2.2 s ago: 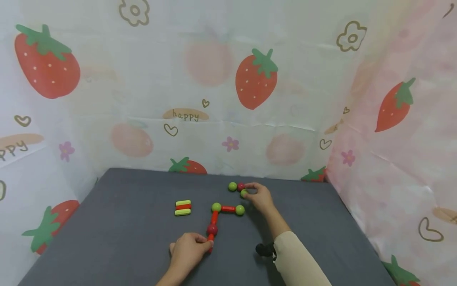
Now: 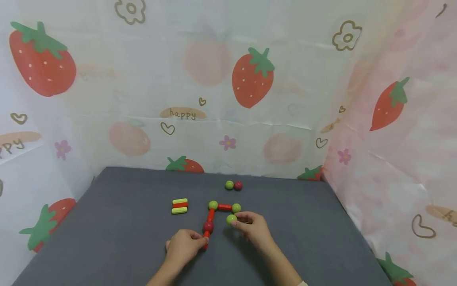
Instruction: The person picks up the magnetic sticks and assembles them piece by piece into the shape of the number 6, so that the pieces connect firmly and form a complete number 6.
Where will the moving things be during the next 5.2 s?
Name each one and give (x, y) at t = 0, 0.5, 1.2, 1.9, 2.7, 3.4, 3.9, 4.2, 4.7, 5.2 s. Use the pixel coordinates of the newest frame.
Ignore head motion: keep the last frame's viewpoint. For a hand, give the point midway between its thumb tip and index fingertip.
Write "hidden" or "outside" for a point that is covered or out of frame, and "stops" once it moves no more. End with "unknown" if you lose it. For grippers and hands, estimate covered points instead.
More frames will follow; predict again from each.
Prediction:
green magnetic ball: (231, 220) (219, 238) (211, 252) (212, 248) (212, 247) stops
yellow-green magnetic stick: (179, 211) (179, 211) (179, 211) (179, 211) (180, 210) (180, 210) (180, 212) (180, 211) (186, 225) (197, 250)
left hand: (206, 234) (206, 234) (209, 229) (209, 230) (189, 211) (179, 206) (178, 208) (178, 207) (183, 220) (195, 241)
right hand: (230, 214) (219, 229) (211, 243) (213, 239) (212, 238) stops

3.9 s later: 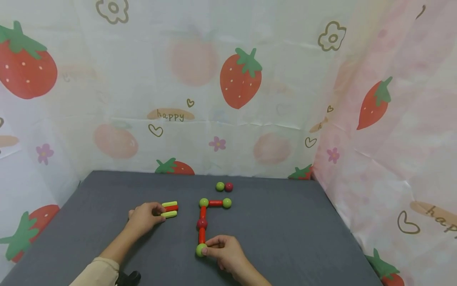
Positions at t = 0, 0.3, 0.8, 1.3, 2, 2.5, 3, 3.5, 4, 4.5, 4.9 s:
yellow-green magnetic stick: (169, 214) (170, 214) (175, 228) (187, 253) (203, 266) stops
left hand: (167, 211) (168, 210) (173, 223) (184, 245) (199, 257) (199, 257) (199, 245) (200, 241) stops
right hand: (202, 240) (202, 240) (202, 240) (203, 237) (204, 236) (204, 237) (203, 237) (201, 238) (203, 241) (204, 253) (202, 257)

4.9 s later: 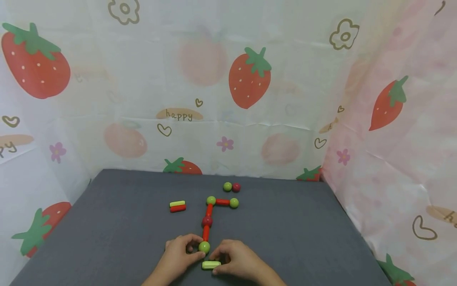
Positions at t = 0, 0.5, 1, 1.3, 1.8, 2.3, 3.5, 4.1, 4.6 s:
yellow-green magnetic stick: (211, 265) (214, 261) (218, 244) (221, 227) (222, 223) (220, 225) stops
right hand: (210, 258) (212, 254) (215, 237) (218, 223) (219, 218) (218, 219) (217, 220) (203, 200) (184, 193)

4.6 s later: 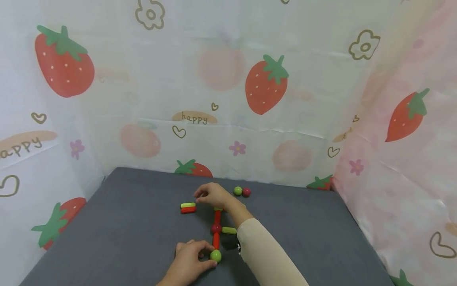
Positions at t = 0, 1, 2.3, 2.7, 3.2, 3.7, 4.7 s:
yellow-green magnetic stick: (188, 205) (187, 206) (205, 209) (218, 225) (228, 241) (232, 248) (231, 256)
right hand: (195, 195) (189, 200) (206, 204) (218, 219) (228, 233) (230, 239) (229, 247)

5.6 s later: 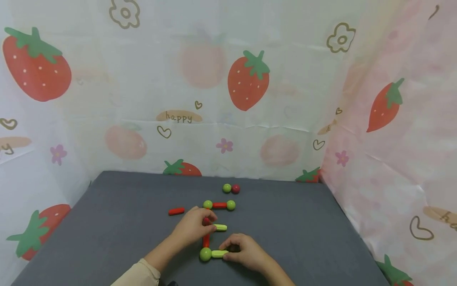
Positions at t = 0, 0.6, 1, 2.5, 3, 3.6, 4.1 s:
right hand: (219, 245) (220, 245) (220, 245) (236, 186) (233, 184) (233, 184) (236, 186)

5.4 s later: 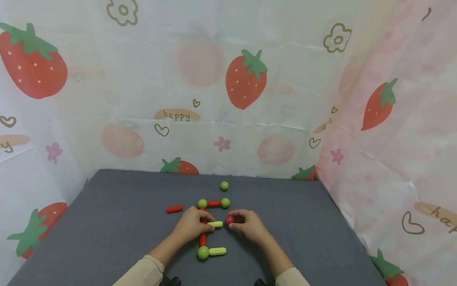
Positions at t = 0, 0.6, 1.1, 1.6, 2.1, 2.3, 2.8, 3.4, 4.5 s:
red magnetic stick: (174, 209) (174, 209) (174, 209) (174, 209) (175, 209) (174, 209) (174, 209) (179, 207) (205, 220)
left hand: (214, 219) (214, 220) (209, 214) (189, 206) (175, 202) (174, 204) (174, 205) (179, 204) (202, 216)

